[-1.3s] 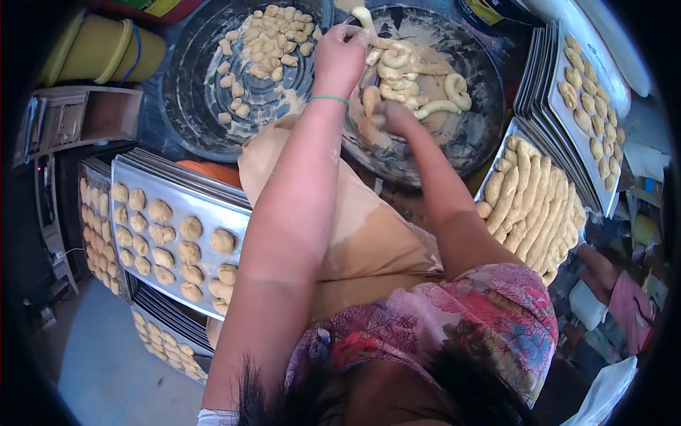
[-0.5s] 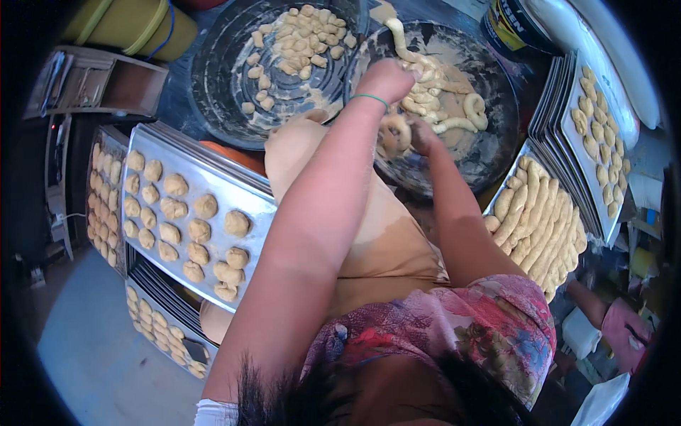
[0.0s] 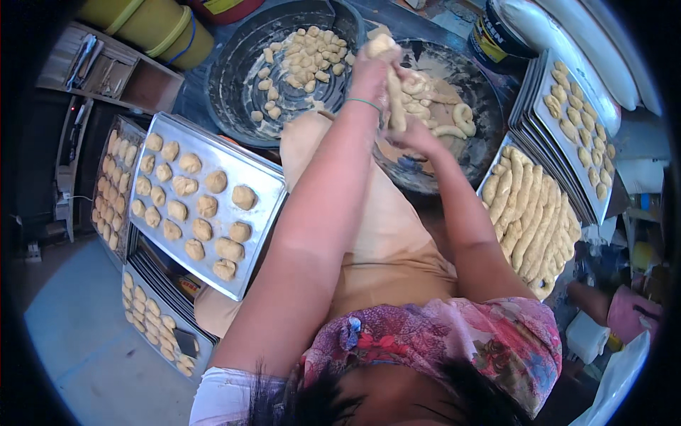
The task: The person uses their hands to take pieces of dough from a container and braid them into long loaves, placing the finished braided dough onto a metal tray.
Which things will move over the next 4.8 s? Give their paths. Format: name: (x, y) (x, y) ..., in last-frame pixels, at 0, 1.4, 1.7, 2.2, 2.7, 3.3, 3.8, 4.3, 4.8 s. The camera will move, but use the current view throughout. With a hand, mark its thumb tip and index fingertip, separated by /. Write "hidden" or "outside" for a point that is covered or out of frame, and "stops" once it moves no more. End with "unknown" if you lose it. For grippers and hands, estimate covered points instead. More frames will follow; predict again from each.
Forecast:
long dough rope: (394, 91) (559, 236) (559, 244) (560, 234) (555, 242) stops
long dough rope: hidden hidden hidden hidden hidden hidden (414, 89) (414, 89) (432, 102)
left hand: (400, 46)/(394, 44) (405, 103)/(398, 101) (403, 105)/(395, 103) (391, 103)/(384, 100) (398, 108)/(390, 105) (401, 111)/(395, 109) (393, 94)/(386, 90) (395, 82)/(381, 79) (412, 85)/(401, 79)
right hand: (388, 125)/(390, 119) (542, 274)/(549, 265) (564, 238)/(572, 232) (570, 215)/(575, 209) (573, 239)/(574, 233) (575, 238)/(581, 232) (422, 99)/(427, 91) (432, 107)/(437, 96) (444, 93)/(430, 88)

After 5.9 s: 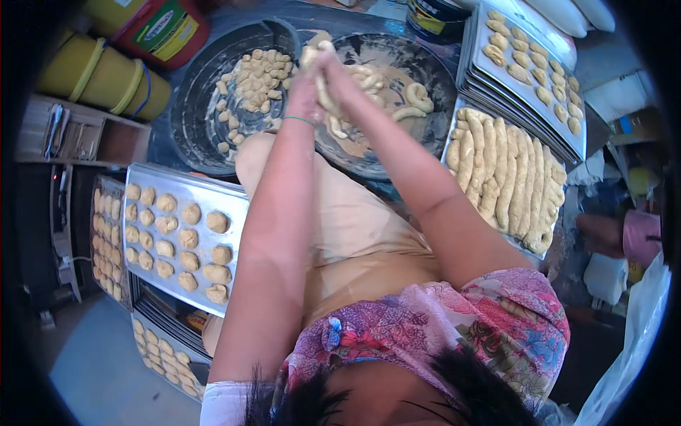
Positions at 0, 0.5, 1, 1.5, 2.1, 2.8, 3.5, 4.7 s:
long dough rope: (323, 89) (518, 136) (545, 180) (545, 180) (551, 194) stops
long dough rope: hidden (340, 126) (340, 126) (340, 126) (340, 126) (333, 119) (335, 126) (555, 182)
left hand: (320, 51)/(329, 56) (297, 61)/(298, 69) (317, 72)/(314, 75) (323, 77)/(319, 82) (323, 78)/(317, 82) (313, 51)/(311, 55) (325, 54)/(323, 58) (353, 104)/(344, 104)
right hand: (326, 46)/(322, 45) (525, 135)/(507, 121) (539, 189)/(543, 185) (550, 160)/(556, 155) (410, 67)/(413, 52) (332, 123)/(334, 116) (337, 121)/(332, 127) (555, 170)/(560, 164)

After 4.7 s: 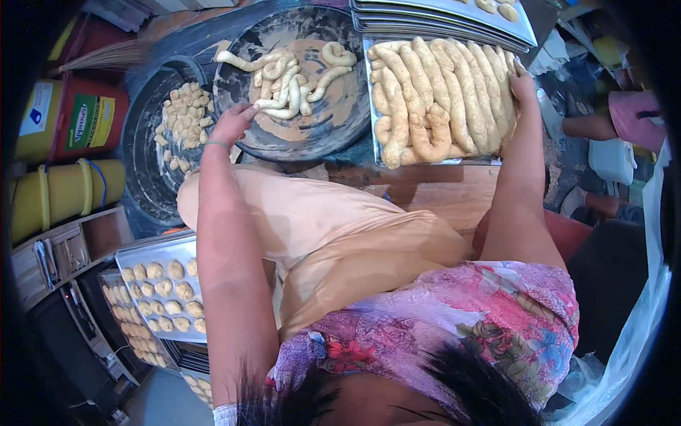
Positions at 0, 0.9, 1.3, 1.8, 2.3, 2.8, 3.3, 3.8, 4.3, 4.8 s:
long dough rope: (513, 80) (525, 123) (527, 119) hidden hidden hidden hidden hidden hidden hidden
long dough rope: (337, 53) (337, 53) (337, 53) (337, 53) (337, 53) (337, 53) (337, 53) (337, 53) (313, 50) (324, 91)
long dough rope: (328, 78) (328, 78) (328, 78) (328, 78) (328, 78) (328, 78) (329, 87) (303, 106) (295, 123) (295, 123)
left hand: (258, 103)/(255, 106) (252, 105)/(249, 106) (255, 105)/(253, 105) (237, 99)/(232, 103) (225, 69)/(223, 72) (209, 75)/(213, 77) (228, 62)/(230, 66) (245, 51)/(245, 55) (239, 57)/(240, 61) (239, 63)/(240, 66)
right hand: (510, 67)/(514, 58) (522, 120)/(529, 118) (526, 117)/(535, 111) (284, 76)/(284, 63) (281, 121)/(285, 116) (255, 114)/(253, 112) (335, 75)/(339, 71) (316, 94)/(316, 89) (305, 49)/(306, 54) (335, 105)/(343, 98)

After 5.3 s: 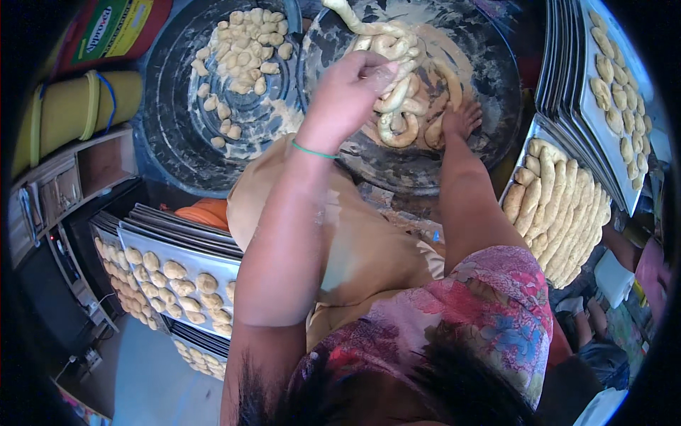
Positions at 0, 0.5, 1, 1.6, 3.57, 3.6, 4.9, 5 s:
long dough rope: (451, 101) (426, 102) (406, 126) (326, 229) (592, 230) (592, 232) (589, 245) (587, 244)
left hand: (395, 66)/(388, 63) (397, 63)/(388, 59) (408, 130)/(387, 87) (342, 124)/(323, 98) (404, 143)/(388, 133) (405, 143)/(388, 133) (414, 148)/(398, 135) (417, 147)/(400, 134)
right hand: (441, 100)/(460, 91) (421, 114)/(449, 118) (421, 109)/(425, 93) (352, 198)/(350, 173) (609, 214)/(610, 208) (609, 221)/(610, 215) (591, 248)/(590, 247) (580, 253)/(580, 255)

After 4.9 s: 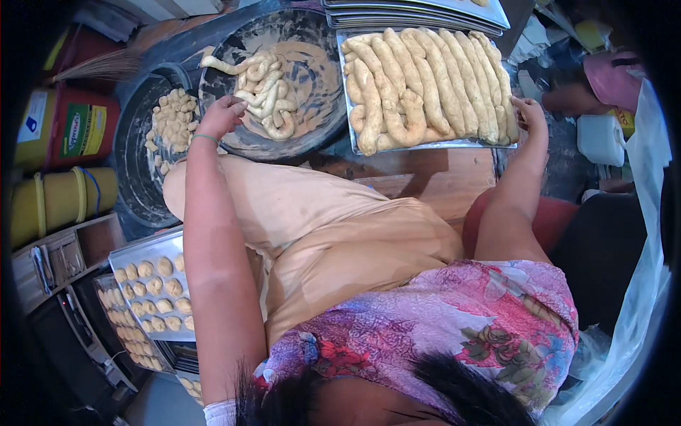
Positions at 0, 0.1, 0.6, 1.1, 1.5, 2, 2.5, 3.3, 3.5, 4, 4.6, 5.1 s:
long dough rope: (504, 91) (506, 94) (485, 74) (483, 70) hidden hidden hidden hidden hidden hidden hidden hidden
long dough rope: (259, 103) (259, 103) (259, 103) (244, 103) (247, 98) (259, 101) (247, 83) (238, 100) (217, 83) (239, 111) (239, 114) (234, 119)
left hand: (248, 100)/(244, 103) (248, 99)/(245, 102) (243, 106)/(239, 108) (223, 105)/(219, 105) (222, 93)/(219, 92) (231, 89)/(231, 87) (231, 92)/(224, 84) (216, 66)/(216, 66) (214, 74)/(205, 80) (230, 79)/(217, 78) (229, 79)/(217, 78) (213, 88)/(205, 88)
right hand: (512, 92)/(515, 95) (509, 108)/(515, 112) (466, 40)/(475, 27) (252, 111)/(257, 94) (267, 108)/(260, 91) (267, 114)/(266, 102) (238, 80)/(236, 81) (256, 88)/(267, 76) (212, 138)/(211, 133) (135, 251)/(134, 257) (138, 260)/(147, 246) (261, 75)/(263, 76)

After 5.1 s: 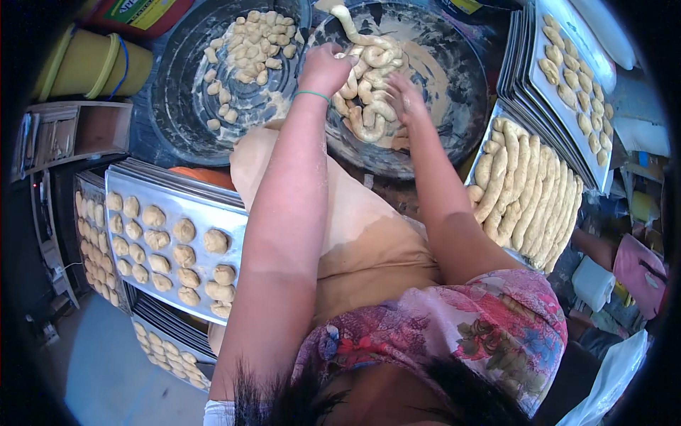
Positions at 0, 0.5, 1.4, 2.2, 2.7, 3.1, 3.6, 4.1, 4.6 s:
long dough rope: (368, 127) (373, 94) (427, 80) stops
long dough rope: (343, 98) (344, 86) (393, 58) (393, 58) (393, 58) (393, 58) (391, 56) (364, 120) (361, 129)
left hand: (355, 56)/(338, 46) (351, 58)/(336, 52) (372, 67)/(351, 61) (362, 57)/(351, 53) (344, 38)/(339, 38) (354, 42)/(347, 41) (359, 43)/(349, 42) unknown
right hand: (397, 73)/(392, 72) (392, 81)/(389, 79) (342, 132)/(357, 121) (340, 128)/(340, 116) (357, 139)/(355, 132) (416, 91)/(412, 86) (378, 70)/(391, 60) (381, 134)/(384, 125) (373, 147)/(372, 133)

